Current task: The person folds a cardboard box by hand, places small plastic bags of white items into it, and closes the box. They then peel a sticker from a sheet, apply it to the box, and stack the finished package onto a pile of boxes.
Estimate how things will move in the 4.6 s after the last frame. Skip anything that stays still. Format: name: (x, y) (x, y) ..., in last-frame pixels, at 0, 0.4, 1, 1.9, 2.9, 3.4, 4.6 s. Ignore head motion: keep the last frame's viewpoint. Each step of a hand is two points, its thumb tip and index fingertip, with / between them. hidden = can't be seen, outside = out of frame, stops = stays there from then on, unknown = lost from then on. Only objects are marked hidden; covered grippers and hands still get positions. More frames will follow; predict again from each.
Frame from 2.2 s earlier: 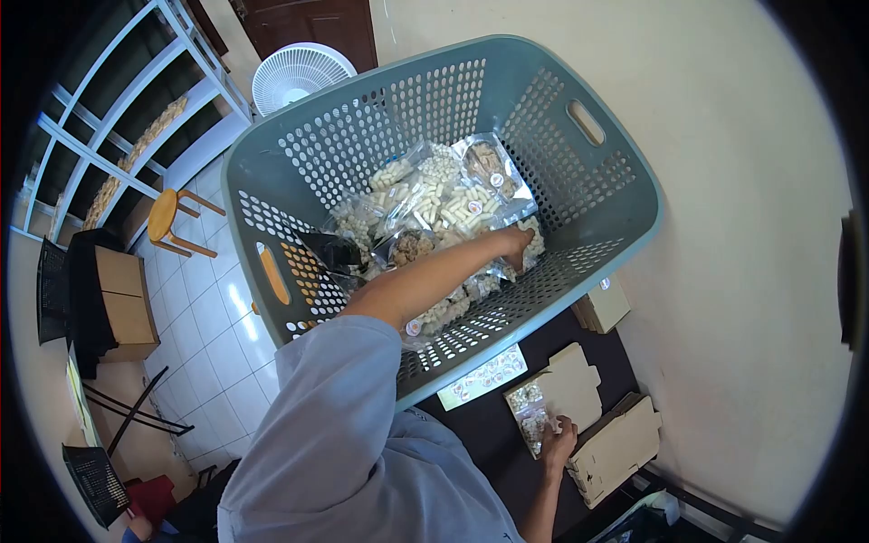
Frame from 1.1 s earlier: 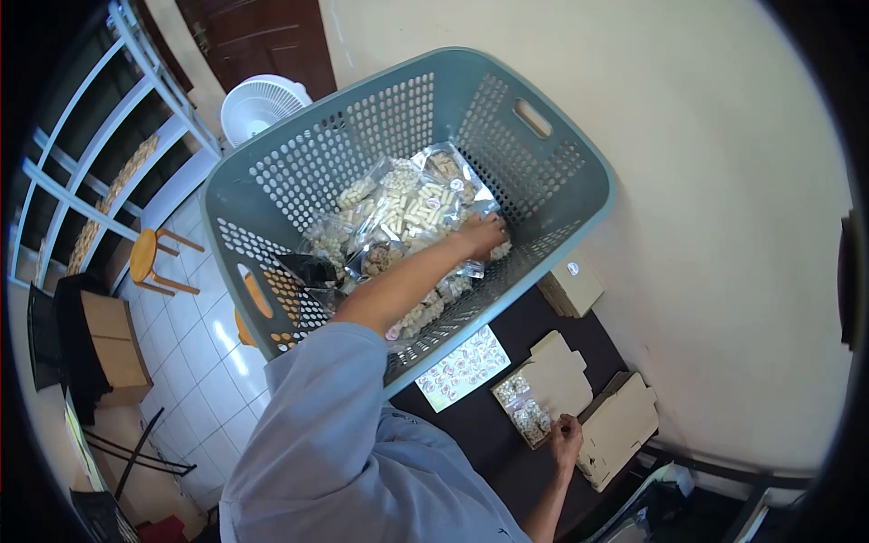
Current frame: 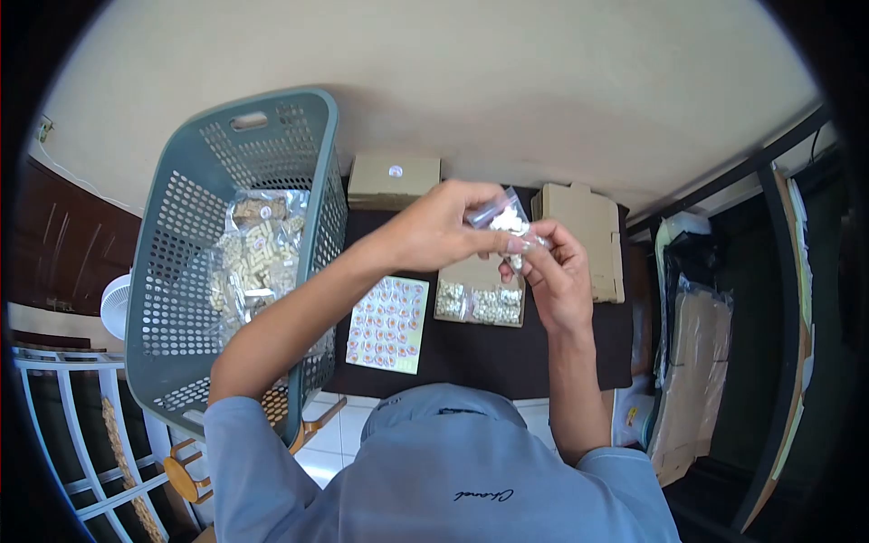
small plastic bag of white pieces: (505, 224) (502, 255) (491, 303) stops
brown cardboard mailer box: (479, 288) (479, 288) (479, 288) (478, 281) (469, 283) (469, 282) (470, 304)
left hand: (516, 249)/(511, 234) (506, 270)/(510, 235) (460, 292)/(458, 281) (440, 284)/(432, 271) (423, 285)/(429, 276) (423, 285)/(428, 276) (434, 288)/(430, 289)
right hand: (524, 245)/(518, 235) (500, 285)/(505, 253) (508, 297)/(507, 296) (508, 276)/(513, 267) (516, 262)/(528, 250) (521, 264)/(525, 267) (514, 300)/(516, 295)

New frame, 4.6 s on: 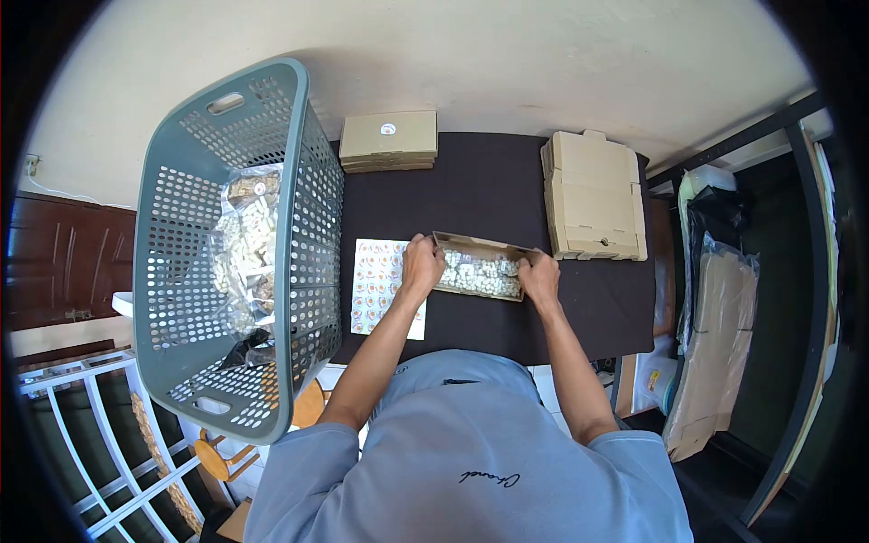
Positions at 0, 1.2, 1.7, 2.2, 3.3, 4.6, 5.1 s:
left hand: (438, 250)/(434, 250) (465, 299)/(453, 265) (464, 294)/(453, 262) (463, 296)/(453, 264) (462, 299)/(456, 268) (381, 282)/(379, 277) (392, 334)/(383, 331)
right hand: (525, 259)/(528, 253) (515, 300)/(525, 271) (493, 300)/(505, 273) (489, 299)/(491, 279) (489, 299)/(490, 280) (506, 287)/(526, 277) (506, 285)/(524, 277)

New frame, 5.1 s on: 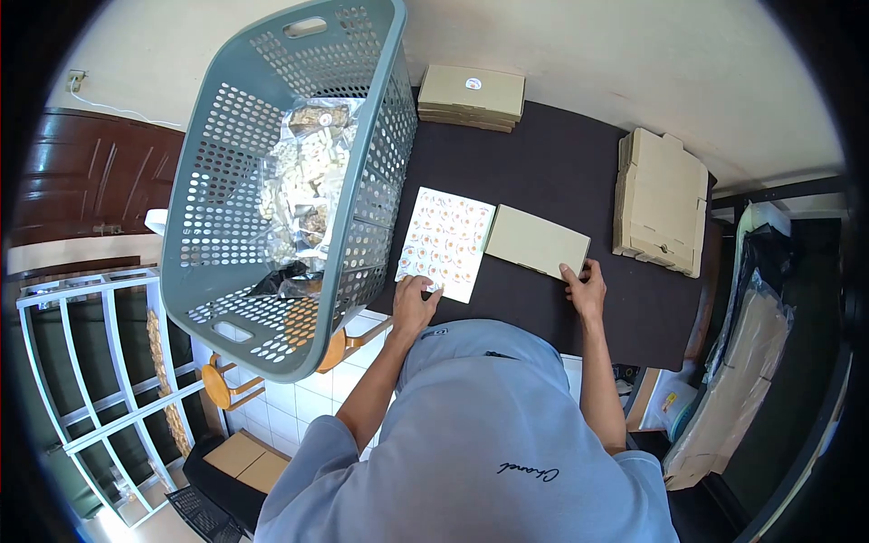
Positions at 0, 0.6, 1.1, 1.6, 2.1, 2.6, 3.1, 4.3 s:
round white sticker: hidden hidden (440, 288) (452, 299) (487, 289) (527, 284) (540, 266) (542, 242)
left hand: (438, 291)/(429, 286) (437, 288)/(433, 288) (437, 289)/(435, 288) (447, 298)/(447, 296) (479, 285)/(478, 285) (525, 277)/(523, 276) (533, 270)/(528, 269) (532, 242)/(529, 241)
right hand: (563, 267)/(581, 263) (563, 267)/(580, 263) (564, 267)/(580, 263) (564, 267)/(581, 262) (549, 268)/(552, 267) (531, 287)/(534, 279) (545, 270)/(545, 268) (550, 245)/(552, 246)

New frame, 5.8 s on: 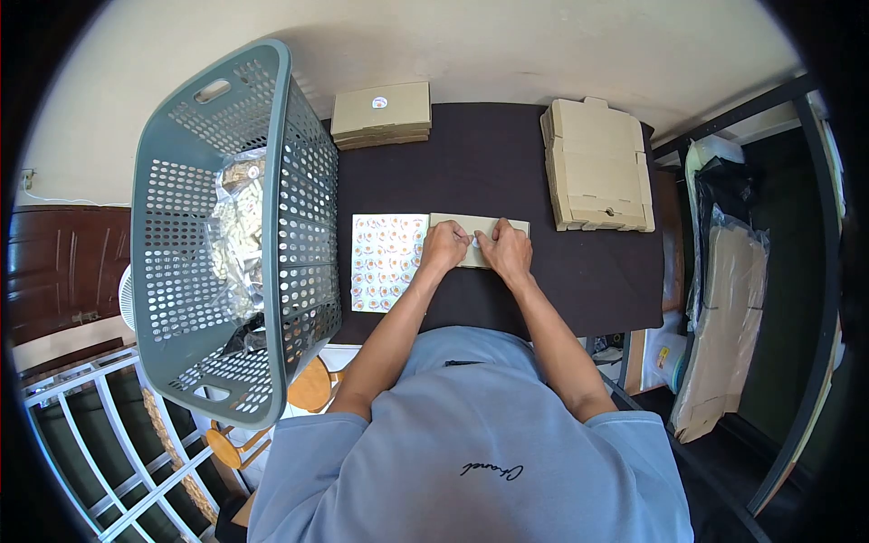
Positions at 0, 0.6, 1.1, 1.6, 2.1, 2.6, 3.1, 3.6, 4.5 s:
brown cardboard mailer box: (478, 242) (478, 242) (478, 242) (478, 242) (478, 242) (477, 236) (434, 169) (378, 101) (375, 101)
round white sticker: (478, 238) (478, 239) (370, 94) stops
left hand: (468, 238)/(462, 239) (469, 243)/(460, 237) (465, 238)/(463, 239) (456, 234)/(459, 234) (450, 232)/(449, 231) (437, 240)/(424, 228) (391, 180)/(374, 173) (341, 115)/(344, 126) (351, 124)/(340, 130)
right hand: (480, 234)/(498, 238) (487, 245)/(497, 242) (489, 237)/(497, 241) (472, 242)/(492, 239) (495, 230)/(508, 237) (516, 243)/(526, 240) (513, 204)/(514, 196) (519, 247)/(518, 243) (529, 251)/(528, 248)

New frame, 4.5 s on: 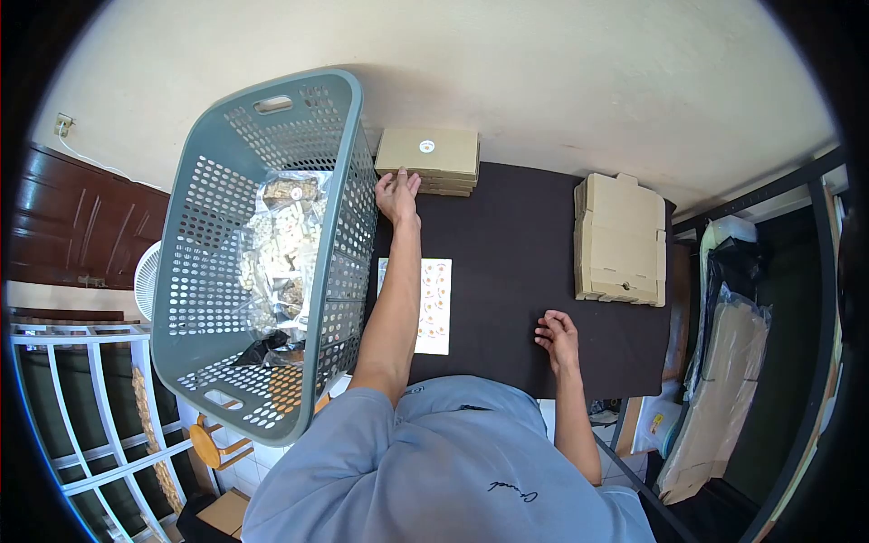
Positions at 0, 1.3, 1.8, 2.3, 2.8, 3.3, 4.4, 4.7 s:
brown cardboard mailer box: (625, 238) (625, 238) (625, 238) (625, 240) (628, 241) (573, 259) (503, 270) (505, 268)
left hand: (403, 169)/(390, 173) (486, 207)/(476, 171) (456, 210)/(449, 201) (455, 279)/(452, 267) (456, 325)/(448, 302) (480, 282)/(488, 291) (448, 300)/(451, 297) (437, 302)/(449, 290)
right hand: (548, 316)/(547, 313) (558, 323)/(556, 320) (625, 300)/(611, 309) (624, 288)/(628, 299) (636, 289)/(635, 296) (566, 310)/(565, 315) (554, 319)/(565, 301) (573, 314)/(562, 300)

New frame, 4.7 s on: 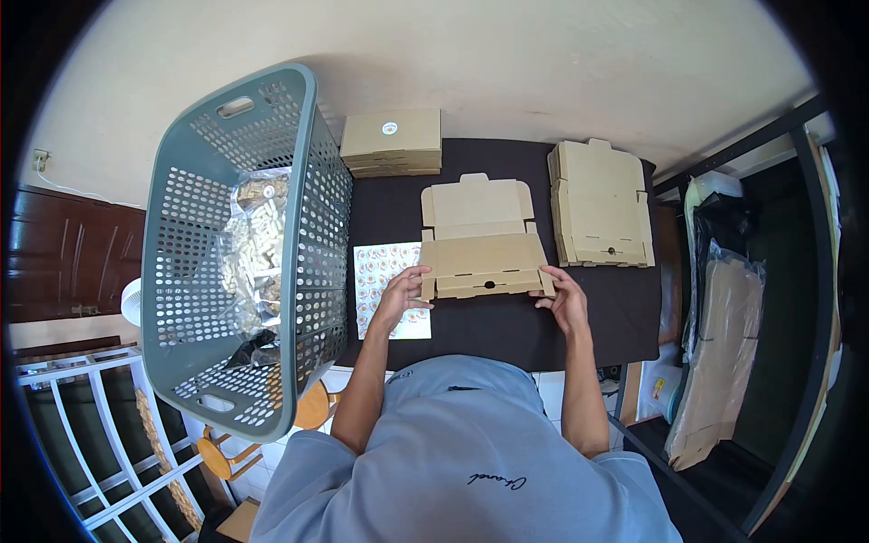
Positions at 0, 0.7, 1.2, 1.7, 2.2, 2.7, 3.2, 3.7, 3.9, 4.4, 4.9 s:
left hand: (416, 282)/(427, 269) (442, 282)/(447, 273) (446, 290)/(454, 280) (447, 290)/(456, 278) (448, 288)/(456, 275) (451, 287)/(456, 275) (457, 278)/(449, 274) (457, 273)/(451, 267) (462, 283)/(455, 273) stops
right hand: (556, 282)/(543, 268) (527, 276)/(526, 271) (521, 282)/(522, 278) (519, 282)/(522, 279) (518, 284)/(520, 281) (508, 299)/(517, 282) (510, 285)/(519, 280) (510, 286)/(521, 273) (513, 286)/(519, 277) (506, 283)/(506, 280) (503, 289)/(505, 282)

